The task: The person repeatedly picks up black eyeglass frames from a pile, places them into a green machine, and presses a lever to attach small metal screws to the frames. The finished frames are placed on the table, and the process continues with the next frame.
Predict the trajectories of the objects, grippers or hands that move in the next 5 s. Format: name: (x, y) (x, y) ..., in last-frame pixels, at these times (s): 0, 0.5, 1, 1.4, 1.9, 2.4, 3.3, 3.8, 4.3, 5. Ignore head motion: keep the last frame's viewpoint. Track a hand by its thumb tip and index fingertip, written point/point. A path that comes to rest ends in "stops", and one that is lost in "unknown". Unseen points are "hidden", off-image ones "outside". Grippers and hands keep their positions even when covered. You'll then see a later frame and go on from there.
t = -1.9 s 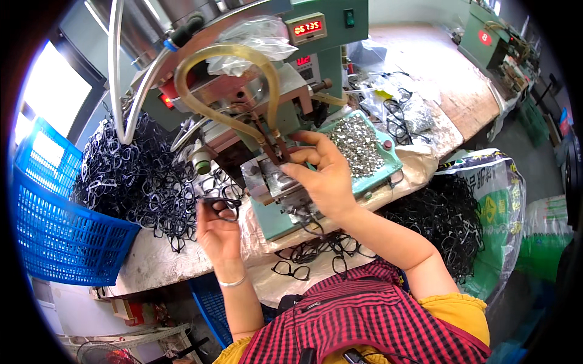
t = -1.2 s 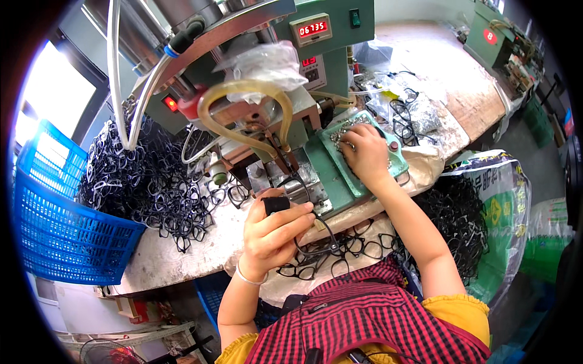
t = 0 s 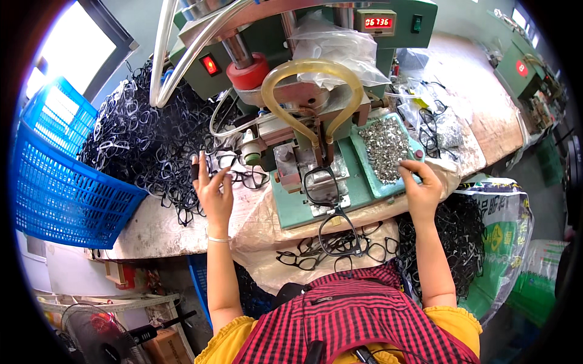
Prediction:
black eyeglass frame: (219, 164) (235, 178) (250, 180) (237, 184) (328, 210) (329, 209) (329, 209) hidden hidden hidden
black eyeglass frame: hidden hidden hidden hidden hidden hidden (245, 195) (282, 240) (332, 205) (329, 211)
left hand: (227, 174)/(226, 169) (227, 183)/(230, 176) (255, 186)/(257, 173) (254, 187)/(259, 178) (334, 214)/(339, 208) (202, 178)/(199, 172) (239, 189)/(245, 190) (278, 224)/(294, 236) (336, 191)/(341, 204) (238, 168)/(238, 158)
right hand: (402, 170)/(403, 164) (334, 156)/(344, 137) (326, 158)/(336, 133) (330, 175)/(338, 138) (369, 156)/(371, 148) (394, 147)/(395, 143) (340, 155)/(344, 146) (327, 165)/(337, 137) (389, 150)/(391, 146) (395, 151)/(396, 147)

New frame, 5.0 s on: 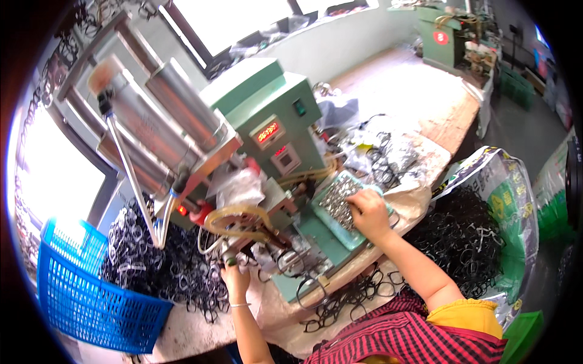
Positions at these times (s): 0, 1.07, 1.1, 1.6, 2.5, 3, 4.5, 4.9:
black eyeglass frame: hidden (241, 275) (240, 275) (316, 271) (310, 278) (310, 278) hidden hidden
black eyeglass frame: hidden hidden hidden hidden hidden (234, 287) (306, 275) (304, 277)
left hand: (241, 269)/(238, 261) (227, 287)/(227, 279) (224, 290)/(223, 281) (308, 284)/(308, 275) (256, 272)/(253, 263) (222, 283)/(223, 280) (319, 282)/(313, 272) (196, 263)/(191, 261)
right hand: (353, 204)/(351, 201) (293, 242)/(294, 218) (291, 243)/(291, 219) (344, 211)/(341, 201) (351, 206)/(349, 204) (334, 206)/(335, 201) (354, 204)/(351, 199) (351, 202)/(348, 198)

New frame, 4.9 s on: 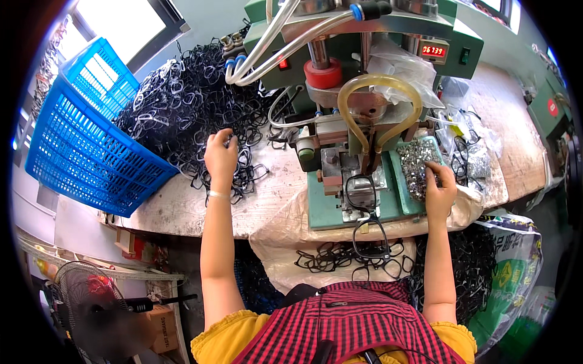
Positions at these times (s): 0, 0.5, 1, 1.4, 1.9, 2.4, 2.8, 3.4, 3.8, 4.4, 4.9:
black eyeglass frame: hidden hidden (271, 180) (282, 157) (372, 215) (366, 216) (366, 216) (366, 216) hidden hidden hidden
black eyeglass frame: hidden hidden hidden hidden hidden hidden hidden (237, 174) (283, 184) (368, 218) (368, 215)
left hand: (234, 137)/(229, 132) (259, 159)/(254, 158) (268, 178)/(268, 176) (284, 170)/(293, 157) (367, 223)/(375, 216) (209, 190)/(207, 183) (217, 161)/(211, 162) (233, 161)/(240, 163) (253, 207)/(265, 194) (367, 227)/(374, 219) (259, 224)/(251, 215)
right hand: (429, 170)/(428, 165) (430, 175)/(428, 169) (377, 171)/(395, 144) (371, 181)/(389, 142) (423, 174)/(426, 171) (445, 176)/(447, 171) (426, 162)/(427, 156) (378, 169)/(389, 147) (371, 170)/(381, 146) (415, 178)/(418, 173) (453, 182)/(451, 175)

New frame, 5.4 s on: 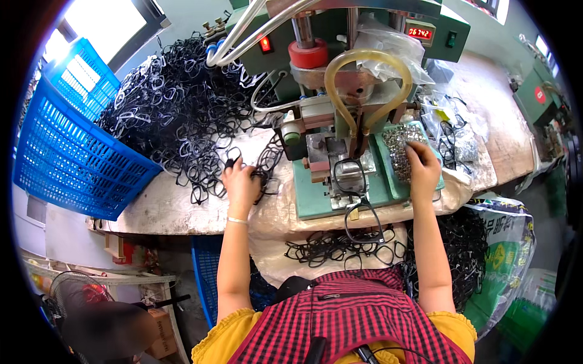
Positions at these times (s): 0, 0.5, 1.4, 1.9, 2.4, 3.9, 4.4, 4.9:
black eyeglass frame: (237, 166) (238, 165) (349, 202) (363, 204) (363, 204) hidden hidden hidden
left hand: (254, 179)/(253, 172) (235, 164)/(244, 159) (358, 190)/(367, 202) (262, 177)/(257, 171) (202, 150)/(201, 149) (353, 215)/(362, 207) (312, 224)/(315, 214) (268, 176)/(264, 178)
right hand: (408, 150)/(408, 145) (365, 152)/(375, 132) (405, 160)/(409, 155) (415, 160)/(415, 154) (416, 161)/(416, 157) (406, 161)/(411, 150) (417, 160)/(419, 154) (397, 149)/(398, 144)

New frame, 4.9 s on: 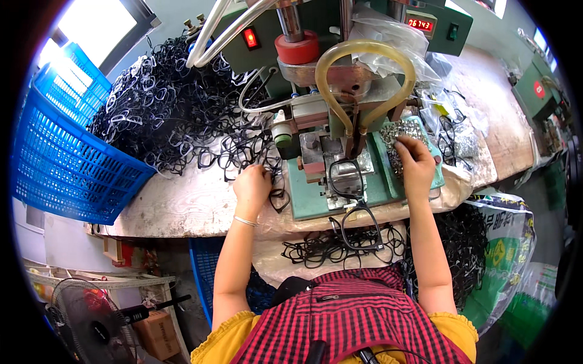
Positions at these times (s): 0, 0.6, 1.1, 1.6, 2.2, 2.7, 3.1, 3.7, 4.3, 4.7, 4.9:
black eyeglass frame: hidden (239, 179) (264, 141) (356, 198) (354, 206) (354, 206) (354, 206) hidden hidden hidden hidden
black eyeglass frame: hidden hidden hidden hidden hidden (239, 179) (231, 178) (249, 140) (356, 204) stops
left hand: (265, 174)/(261, 175) (251, 187)/(247, 188) (269, 120)/(271, 140) (382, 244)/(368, 229) (208, 216)/(205, 211) (246, 188)/(242, 184) (235, 169)/(235, 171) (255, 149)/(258, 134) (353, 213)/(361, 208) (226, 214)/(226, 201) (205, 174)/(207, 165)
right hand: (399, 147)/(400, 142) (364, 148)/(372, 132) (357, 157)/(371, 127) (409, 161)/(413, 155) (423, 157)/(423, 152) (411, 154)/(412, 147) (395, 161)/(394, 148) (358, 163)/(374, 126) (395, 158)/(398, 152) (421, 150)/(423, 147) (427, 150)/(426, 148)

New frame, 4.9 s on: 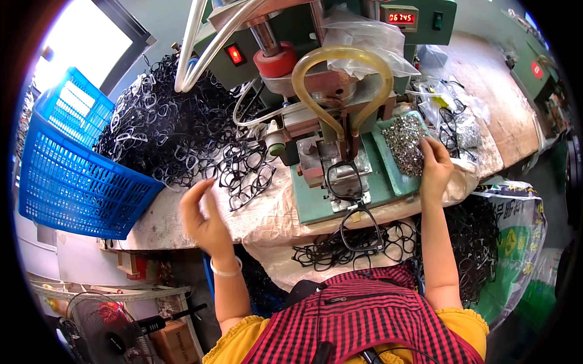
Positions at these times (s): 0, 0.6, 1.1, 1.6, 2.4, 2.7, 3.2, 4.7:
black eyeglass frame: hidden (223, 163) (240, 173) (349, 204) (349, 206) (349, 206) (349, 206) hidden
black eyeglass frame: hidden hidden hidden hidden (255, 189) (248, 189) (246, 179) (269, 203)
left hand: (205, 190)/(206, 182) (225, 161)/(224, 163) (233, 175)/(237, 167) (352, 215)/(358, 206) (217, 209)/(215, 204) (245, 206)/(242, 202) (236, 173)/(247, 175) (270, 207)/(276, 203)
right hand: (423, 142)/(422, 139) (410, 162)/(409, 153) (353, 155)/(366, 130) (401, 151)/(404, 141) (415, 138)/(418, 134) (401, 144)/(400, 138) (374, 156)/(375, 150) (418, 142)/(419, 138)

